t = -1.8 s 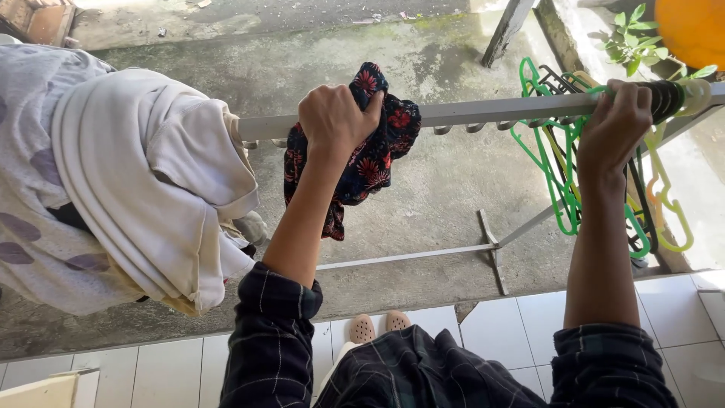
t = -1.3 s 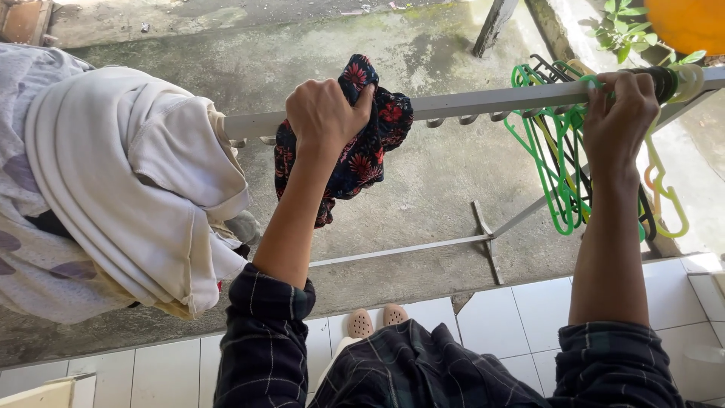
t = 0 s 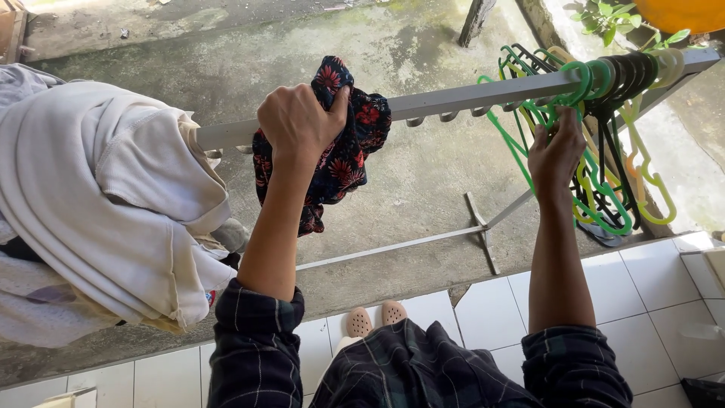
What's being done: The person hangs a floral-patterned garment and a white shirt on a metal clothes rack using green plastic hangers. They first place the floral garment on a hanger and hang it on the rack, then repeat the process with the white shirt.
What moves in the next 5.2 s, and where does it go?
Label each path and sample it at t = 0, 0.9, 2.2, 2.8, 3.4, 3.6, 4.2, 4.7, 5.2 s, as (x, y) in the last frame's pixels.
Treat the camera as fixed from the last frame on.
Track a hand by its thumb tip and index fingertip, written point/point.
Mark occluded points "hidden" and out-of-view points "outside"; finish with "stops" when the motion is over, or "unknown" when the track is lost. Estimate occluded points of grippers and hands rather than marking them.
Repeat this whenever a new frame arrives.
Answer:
dark floral shorts: (338, 153) (337, 153) (367, 145) (406, 143) (409, 146) (411, 144) (411, 144) (410, 145) (405, 148)
green plastic hanger: (527, 142) (534, 140) (539, 137) (552, 151) (558, 155) (555, 150) (548, 137) (528, 137) (484, 175)
left hand: (341, 89)/(310, 120) (341, 91)/(312, 121) (365, 87)/(356, 95) (422, 81)/(407, 94) (428, 81)/(409, 98) (431, 79)/(410, 95) (431, 78)/(409, 100) (428, 78)/(408, 101) (417, 81)/(404, 89)
right hand: (541, 128)/(552, 112) (555, 111)/(564, 97) (574, 84)/(578, 56) (575, 77)/(569, 77) (545, 74)/(569, 82) (560, 74)/(572, 88) (571, 72)/(571, 69) (571, 90)/(577, 82) (519, 127)/(515, 131)

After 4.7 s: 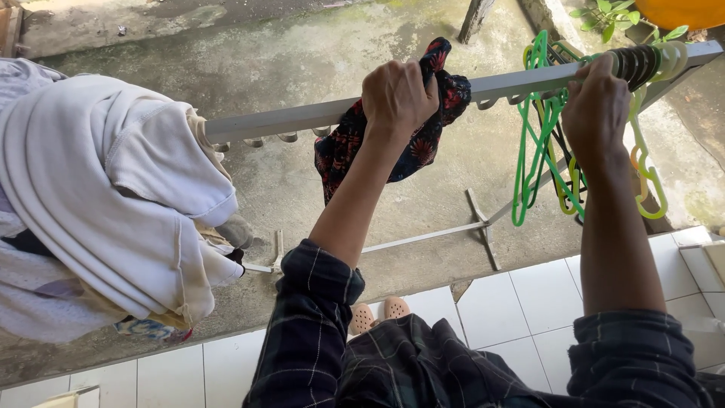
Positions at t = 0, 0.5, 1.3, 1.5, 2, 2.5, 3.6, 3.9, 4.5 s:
dark floral shorts: (415, 138) (410, 141) (361, 183) (364, 190) (373, 193) (377, 196) (356, 209) (344, 209) (351, 206)
green plastic hanger: (532, 130) (488, 168) (424, 154) (424, 130) (429, 137) (424, 140) (411, 143) stops
left hand: (433, 71)/(413, 94) (423, 74)/(410, 82) (350, 134)/(341, 140) (355, 140)/(344, 142) (362, 157)/(356, 162) (360, 164)/(361, 172) (319, 153)/(321, 153) (321, 168)/(331, 154) (309, 173)/(301, 175)
right hand: (576, 83)/(582, 74) (524, 120)/(519, 124) (464, 120)/(468, 121) (462, 115)/(467, 117) (454, 110)/(455, 115) (454, 113)/(452, 115) (386, 208)/(380, 182) (384, 203)/(383, 207) (433, 148)/(421, 143)

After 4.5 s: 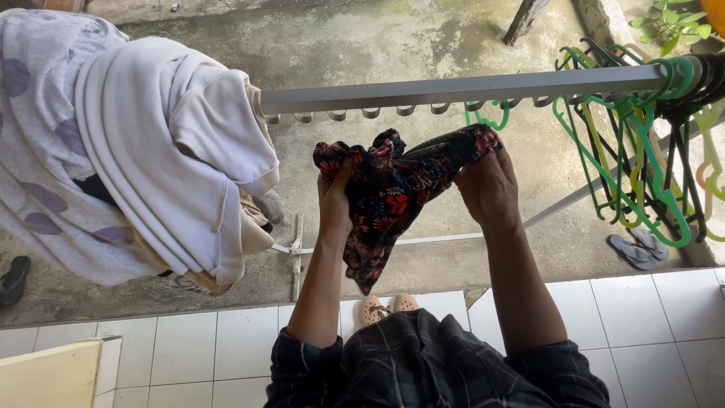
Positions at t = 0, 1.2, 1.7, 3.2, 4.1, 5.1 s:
dark floral shorts: (391, 193) (443, 199) (442, 194) (336, 223) (422, 221) (381, 208)
left hand: (353, 156)/(343, 158) (425, 202)/(405, 199) (396, 208)/(397, 200) (379, 173)/(395, 165) (351, 217)/(365, 211) (308, 172)/(314, 160)
right hand: (484, 143)/(473, 136) (502, 146)/(491, 164) (510, 143)/(497, 163) (415, 184)/(418, 149) (473, 164)/(442, 147) (470, 163)/(466, 148)

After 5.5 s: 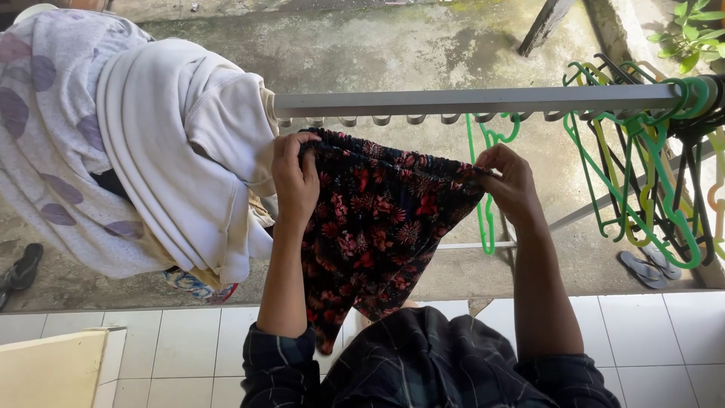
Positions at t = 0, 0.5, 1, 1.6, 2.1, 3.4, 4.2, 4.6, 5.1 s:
dark floral shorts: (376, 221) (390, 231) (392, 230) (394, 244) (376, 227) (369, 209) (365, 213) (367, 228) (384, 233)
green plastic hanger: (485, 153) (485, 153) (485, 153) (485, 153) (497, 157) (487, 213) (476, 214) (482, 221) (470, 228)
left hand: (304, 147)/(317, 140) (301, 140)/(311, 149) (333, 168)/(323, 153) (383, 170)/(384, 145) (382, 163)/(380, 127) (369, 168)/(378, 154) (365, 169)/(376, 156) (381, 183)/(391, 175) (399, 196)/(409, 189)
right hand: (476, 176)/(475, 165) (468, 187)/(457, 191) (475, 172)/(488, 164) (504, 144)/(524, 136) (520, 128)/(509, 135) (588, 205)/(561, 204) (579, 201)/(549, 202) (561, 199)/(534, 199) (524, 189)/(500, 194)

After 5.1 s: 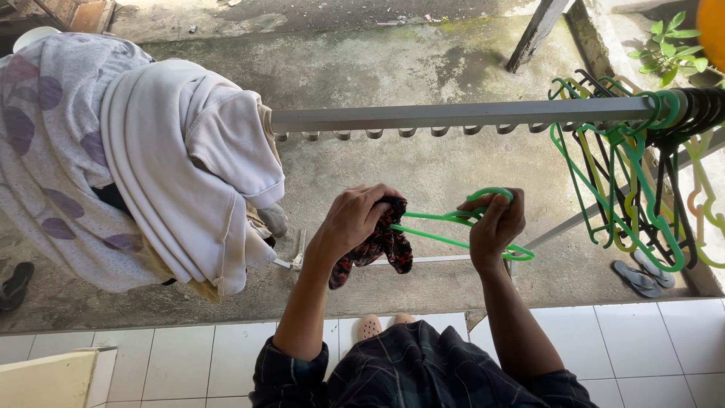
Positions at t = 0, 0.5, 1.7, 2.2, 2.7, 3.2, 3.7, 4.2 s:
dark floral shorts: (376, 240) (356, 236) (357, 234) (351, 246) (375, 222) (387, 229) (382, 232) (391, 236)
green plastic hanger: (451, 227) (453, 226) (459, 188) (421, 173) (398, 181) (399, 202) stops
left hand: (390, 205)/(400, 198) (396, 220)/(393, 212) (373, 206)/(372, 195) (344, 201)/(342, 192) (321, 212)/(325, 203) (313, 227)/(321, 215) (326, 218)/(330, 211) (327, 217)/(332, 210)
right hand: (508, 195)/(486, 201) (516, 191)/(494, 192) (386, 249)/(374, 221) (406, 248)/(399, 241) (471, 214)/(464, 215) (485, 211)/(478, 210) (470, 206)/(454, 202) (473, 207)/(464, 206)

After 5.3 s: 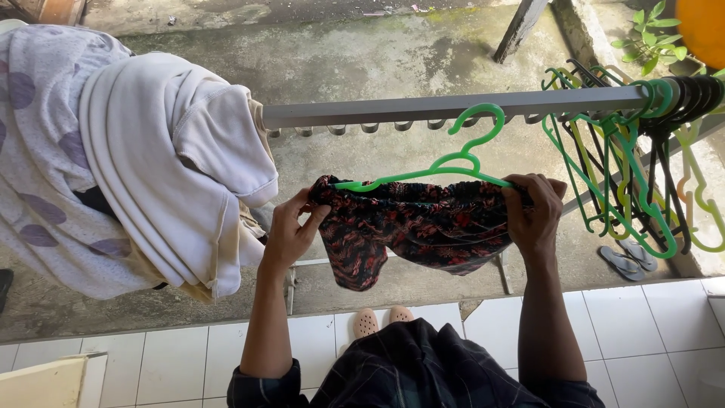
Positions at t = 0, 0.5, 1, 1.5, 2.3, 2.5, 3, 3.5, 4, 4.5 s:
dark floral shorts: (413, 224) (412, 227) (410, 230) (402, 232) (394, 246) (395, 250) (405, 245) (422, 245) (448, 241) (465, 244)
green plastic hanger: (451, 177) (441, 188) (436, 186) (410, 189) (398, 197) (418, 202) (432, 200) (446, 195) (452, 192) (490, 183)
left hand: (328, 206)/(332, 194) (317, 195)/(330, 191) (357, 198)/(352, 187) (331, 197)/(328, 194) (323, 205)/(319, 204) (343, 208)/(337, 204) (338, 199)/(340, 196) (352, 197)/(344, 178) (437, 204)/(433, 175) (477, 193)/(476, 163)
right hand: (505, 185)/(504, 182) (497, 191)/(495, 182) (495, 187)/(493, 182) (513, 188)/(488, 188) (483, 203)/(471, 192) (458, 211)/(450, 197) (453, 202)/(448, 208) (470, 199)/(463, 203) (473, 198)/(467, 198) (508, 190)/(504, 191)

